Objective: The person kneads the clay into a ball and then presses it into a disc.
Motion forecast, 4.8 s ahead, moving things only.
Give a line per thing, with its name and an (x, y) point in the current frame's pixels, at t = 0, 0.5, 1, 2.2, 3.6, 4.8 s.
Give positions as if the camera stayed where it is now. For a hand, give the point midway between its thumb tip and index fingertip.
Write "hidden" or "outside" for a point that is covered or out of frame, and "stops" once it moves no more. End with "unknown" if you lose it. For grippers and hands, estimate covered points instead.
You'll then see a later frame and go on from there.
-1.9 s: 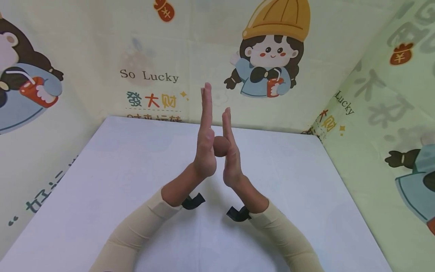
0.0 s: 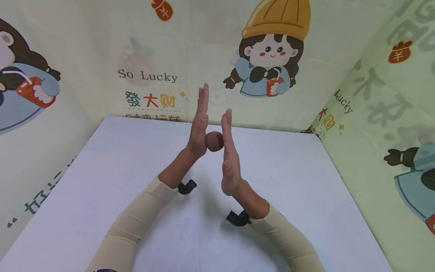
brown clay ball: (214, 141) (223, 145) (231, 149) (232, 150) (210, 143) (215, 139)
left hand: (206, 100) (218, 116) (227, 125) (228, 127) (191, 90) (206, 101)
right hand: (226, 137) (234, 128) (245, 121) (244, 122) (219, 141) (225, 133)

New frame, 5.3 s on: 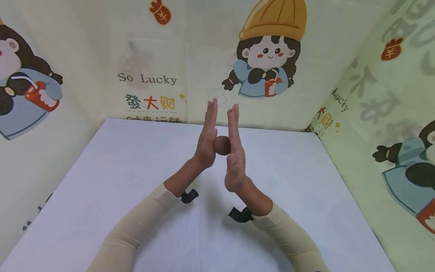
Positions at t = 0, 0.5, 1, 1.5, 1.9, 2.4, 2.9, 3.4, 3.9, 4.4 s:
brown clay ball: (222, 145) (229, 146) (233, 148) (231, 148) (228, 148) (220, 144) (212, 139) (208, 138) (210, 137) (218, 141)
left hand: (214, 115) (221, 122) (227, 129) (227, 128) (221, 120) (210, 105) (193, 92) (183, 87) (190, 93) (207, 107)
right hand: (230, 132) (242, 123) (247, 117) (243, 120) (237, 124) (227, 131) (220, 138) (215, 142) (222, 140) (229, 135)

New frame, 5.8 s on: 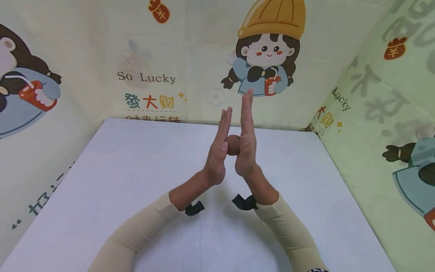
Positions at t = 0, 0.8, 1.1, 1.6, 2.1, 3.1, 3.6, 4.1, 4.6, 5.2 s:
brown clay ball: (233, 145) (228, 143) (221, 143) (211, 140) (207, 138) (219, 140) (227, 144) (231, 145) (230, 145) (220, 143)
left hand: (227, 127) (220, 119) (212, 110) (193, 97) (188, 94) (213, 110) (222, 121) (226, 126) (224, 126) (210, 112)
right hand: (245, 114) (238, 119) (229, 124) (216, 133) (215, 137) (228, 131) (239, 121) (244, 113) (241, 115) (229, 124)

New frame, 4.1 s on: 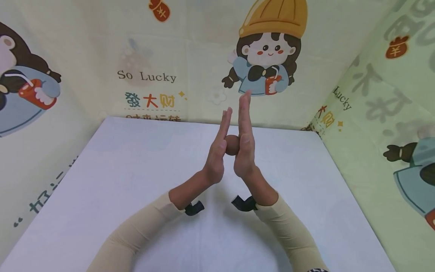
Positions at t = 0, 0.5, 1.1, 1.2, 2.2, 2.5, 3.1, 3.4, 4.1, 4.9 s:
brown clay ball: (232, 145) (232, 145) (221, 143) (220, 143) (205, 138) (207, 138) (217, 144) (222, 146) (232, 144) (226, 145)
left hand: (227, 125) (226, 125) (211, 111) (207, 106) (181, 88) (191, 92) (211, 108) (217, 114) (228, 123) (219, 115)
right hand: (245, 113) (242, 114) (230, 124) (227, 126) (215, 141) (219, 140) (225, 138) (229, 135) (245, 117) (234, 123)

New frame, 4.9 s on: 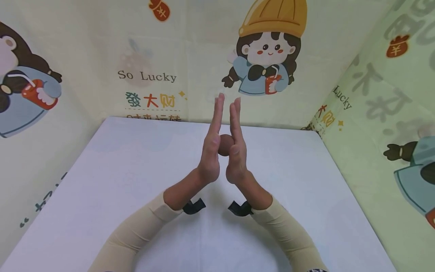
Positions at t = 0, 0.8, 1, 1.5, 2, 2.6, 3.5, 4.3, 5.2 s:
brown clay ball: (226, 145) (211, 141) (208, 139) (204, 138) (206, 138) (217, 139) (232, 143) (223, 141) (205, 135)
left hand: (219, 116) (191, 90) (185, 87) (182, 87) (193, 93) (212, 106) (226, 122) (214, 111) (185, 83)
right hand: (234, 124) (217, 138) (215, 140) (215, 143) (214, 144) (223, 135) (246, 114) (235, 119) (212, 135)

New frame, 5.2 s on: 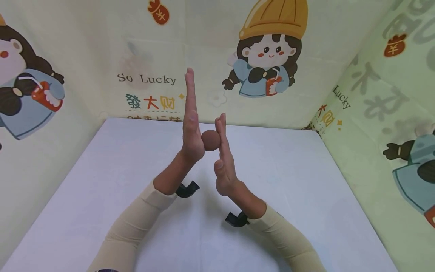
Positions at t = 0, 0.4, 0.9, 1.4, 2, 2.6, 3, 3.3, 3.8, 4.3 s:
brown clay ball: (211, 140) (210, 142) (211, 139) (215, 137) (225, 147) (234, 148) (233, 149) (233, 149) (231, 149) (236, 149)
left hand: (191, 90) (189, 92) (194, 96) (205, 102) (217, 118) (227, 128) (225, 129) (224, 128) (223, 124) (230, 126)
right hand: (218, 140) (219, 144) (221, 143) (223, 134) (233, 136) (245, 124) (243, 122) (242, 125) (238, 130) (241, 128)

